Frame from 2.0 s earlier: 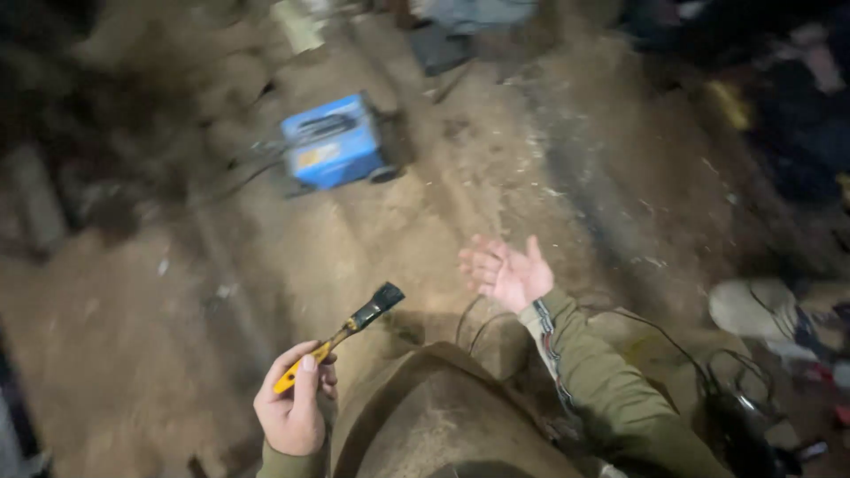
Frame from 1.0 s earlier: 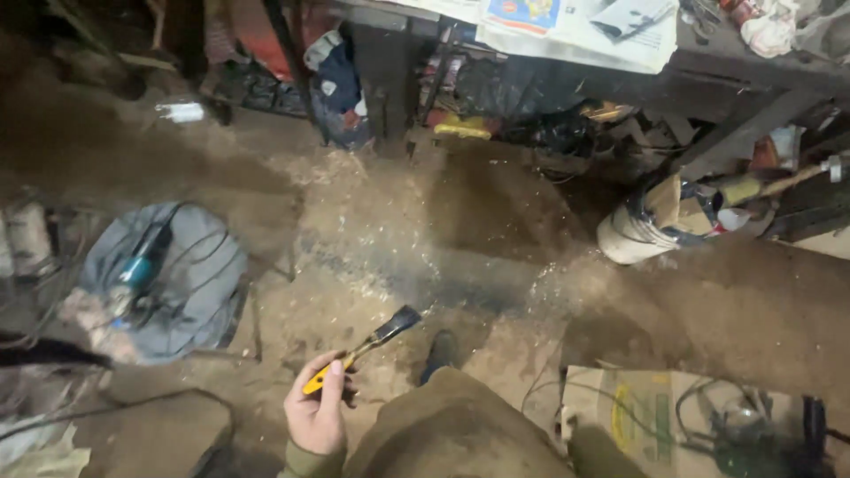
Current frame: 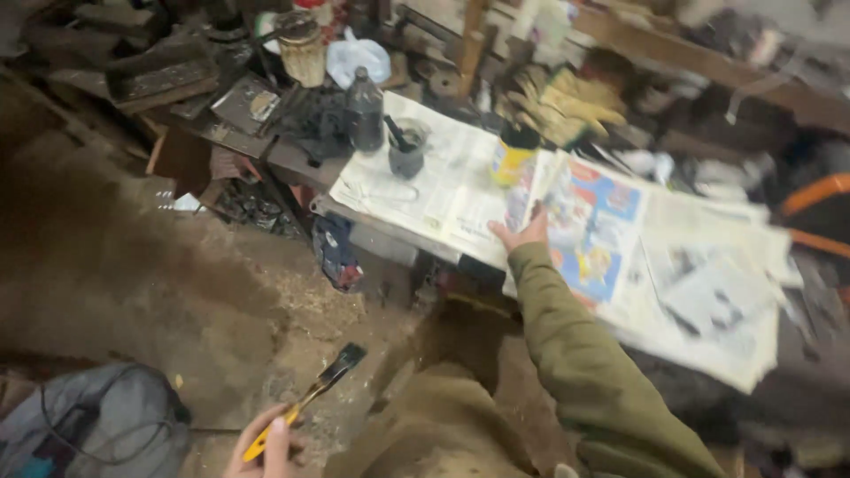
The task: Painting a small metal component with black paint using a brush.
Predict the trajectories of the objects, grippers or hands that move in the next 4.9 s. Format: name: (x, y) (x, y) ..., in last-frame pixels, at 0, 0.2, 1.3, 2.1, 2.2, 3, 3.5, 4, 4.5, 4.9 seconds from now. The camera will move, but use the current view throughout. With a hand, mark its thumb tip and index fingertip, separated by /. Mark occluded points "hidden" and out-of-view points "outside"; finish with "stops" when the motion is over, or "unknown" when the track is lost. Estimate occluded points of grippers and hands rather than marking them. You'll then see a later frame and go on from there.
paintbrush with yellow handle: (303, 402) (315, 409) outside hidden hidden hidden hidden hidden hidden hidden
yellow container of black paint: (514, 155) (520, 159) outside hidden hidden hidden hidden hidden hidden hidden
left hand: (278, 422)/(282, 408) (289, 429)/(292, 420) outside unknown
right hand: (491, 226)/(535, 200) (494, 178)/(544, 156) outside/(161, 462) unknown

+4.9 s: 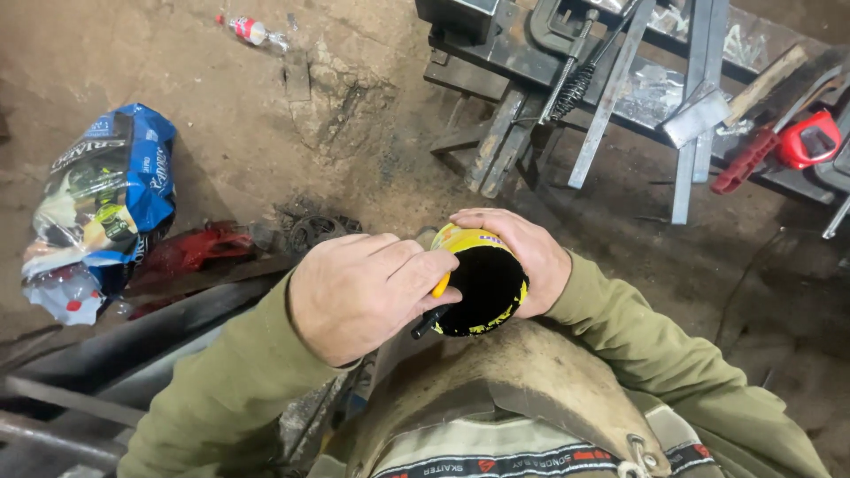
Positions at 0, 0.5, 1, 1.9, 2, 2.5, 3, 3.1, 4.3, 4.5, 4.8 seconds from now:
paintbrush with yellow handle: (444, 280) (407, 259) (330, 166) outside outside outside outside outside outside outside outside
yellow container of black paint: (479, 279) (450, 261) (481, 159) (497, 115) (495, 118) (528, 103) (446, 153) (419, 171) (411, 169) (411, 159) (410, 183)
left hand: (447, 301)/(449, 262) (408, 283)/(410, 242) (246, 133)/(263, 147) outside outside outside outside outside outside outside (547, 7)/outside
right hand: (474, 302)/(463, 219) (443, 282)/(438, 200) (475, 187)/(475, 91) (457, 137)/(499, 81) (453, 135)/(510, 78) (485, 131)/(566, 67) (413, 133)/(487, 123) (400, 146)/(460, 141) (396, 142)/(456, 145) (387, 135)/(454, 138) (407, 159)/(456, 167)

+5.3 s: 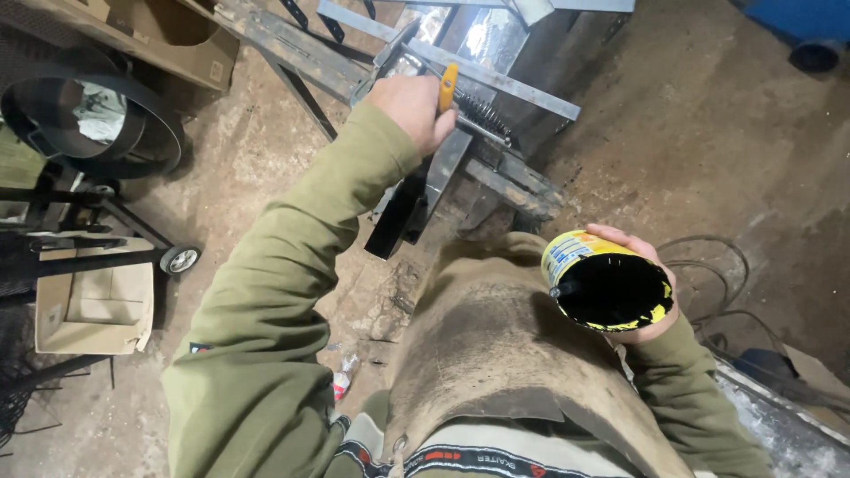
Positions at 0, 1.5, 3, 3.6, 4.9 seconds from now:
paintbrush with yellow handle: (442, 112) (422, 164) (385, 118) (503, 415) (521, 347)
yellow container of black paint: (607, 281) (592, 288) (553, 314) (532, 307) (549, 322)
left hand: (452, 114)/(432, 112) (431, 167)/(408, 166) (403, 116)/(379, 112) (469, 454)/(504, 420) (502, 346)/(530, 325)
right hand: (614, 252)/(588, 229) (558, 314)/(571, 257) (529, 348)/(561, 273) (526, 330)/(528, 250) (542, 339)/(534, 262)

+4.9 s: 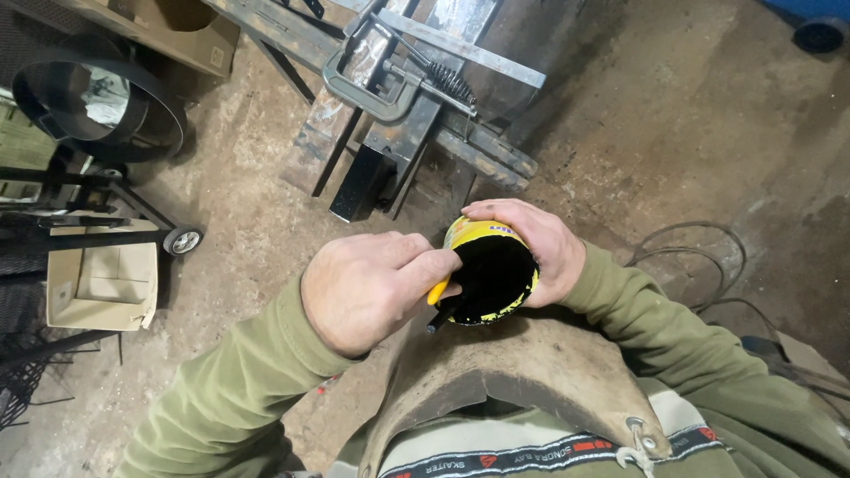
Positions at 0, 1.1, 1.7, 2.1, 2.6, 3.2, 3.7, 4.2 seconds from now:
paintbrush with yellow handle: (445, 283) (307, 289) (389, 271) (387, 265) (375, 259) (382, 253) (390, 254) (395, 242)
yellow container of black paint: (489, 271) (464, 222) (564, 200) (591, 200) (593, 212) (593, 213) (595, 209) (601, 214)
left hand: (428, 282)/(453, 261) (251, 315)/(262, 307) (397, 278)/(384, 277) (391, 265)/(381, 264) (380, 258)/(368, 256) (386, 251)/(378, 249) (395, 254)/(385, 254) (403, 238)/(389, 239)
right hand: (484, 289)/(473, 212) (463, 257)/(440, 174) (579, 242)/(523, 184) (603, 243)/(552, 177) (603, 258)/(554, 185) (595, 258)/(553, 187) (592, 255)/(555, 182) (613, 258)/(570, 185)

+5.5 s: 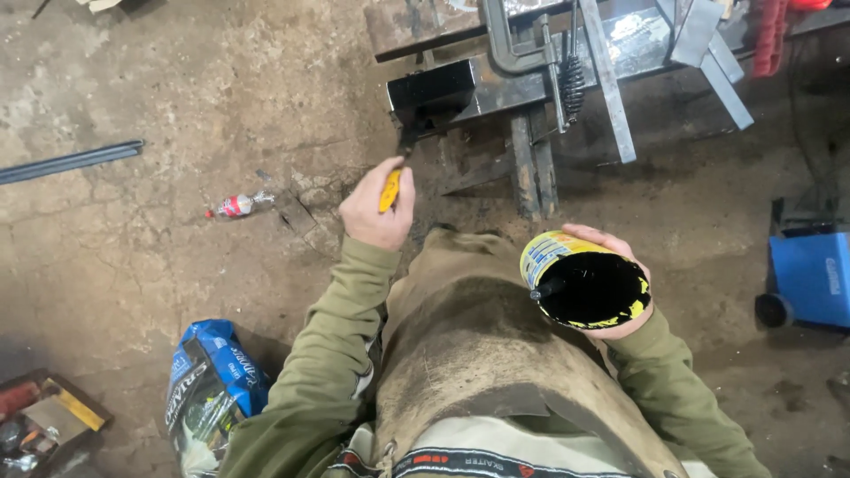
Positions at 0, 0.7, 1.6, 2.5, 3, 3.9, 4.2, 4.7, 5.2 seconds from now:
paintbrush with yellow handle: (398, 163) (434, 146) (428, 149) (443, 144) (441, 141) (451, 146) (456, 140) (458, 146) (469, 145)
yellow container of black paint: (584, 280) (646, 253) (636, 243) (654, 243) (655, 244) (655, 238) (659, 235) stops
left hand: (407, 170)/(396, 158) (442, 150)/(431, 141) (436, 151)/(424, 141) (452, 149)/(442, 140) (449, 144)/(438, 134) (459, 148)/(449, 142) (463, 141)/(455, 134) (466, 147)/(458, 139) (478, 147)/(470, 138)
right hand: (543, 304)/(566, 233) (613, 291)/(628, 210) (606, 271)/(601, 206) (614, 276)/(628, 202) (620, 279)/(626, 204) (622, 272)/(627, 195) (623, 266)/(637, 190) (625, 270)/(641, 191) (623, 268)/(646, 186)

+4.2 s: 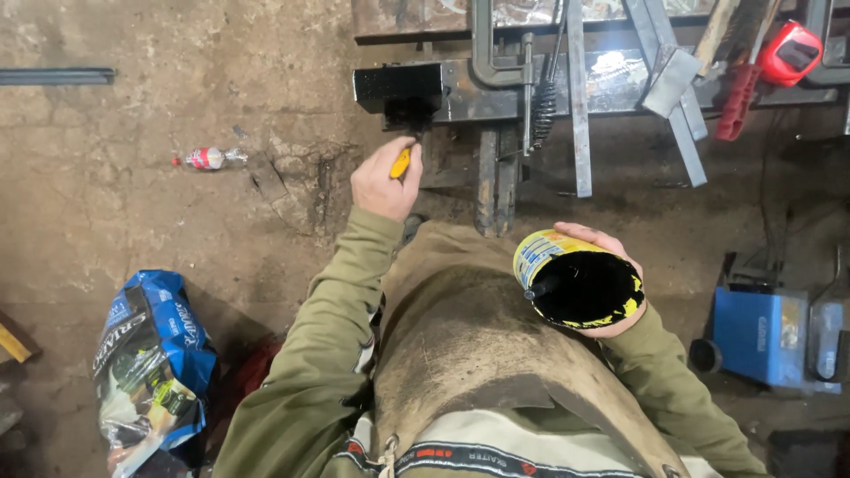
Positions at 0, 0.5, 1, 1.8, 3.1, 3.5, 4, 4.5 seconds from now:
left hand: (416, 148)/(409, 138) (418, 154)/(411, 145) (432, 156)/(425, 146) (431, 154)/(421, 138) (426, 155)/(415, 142) (407, 140)/(397, 130) (405, 140)/(396, 132) (432, 140)/(422, 129)

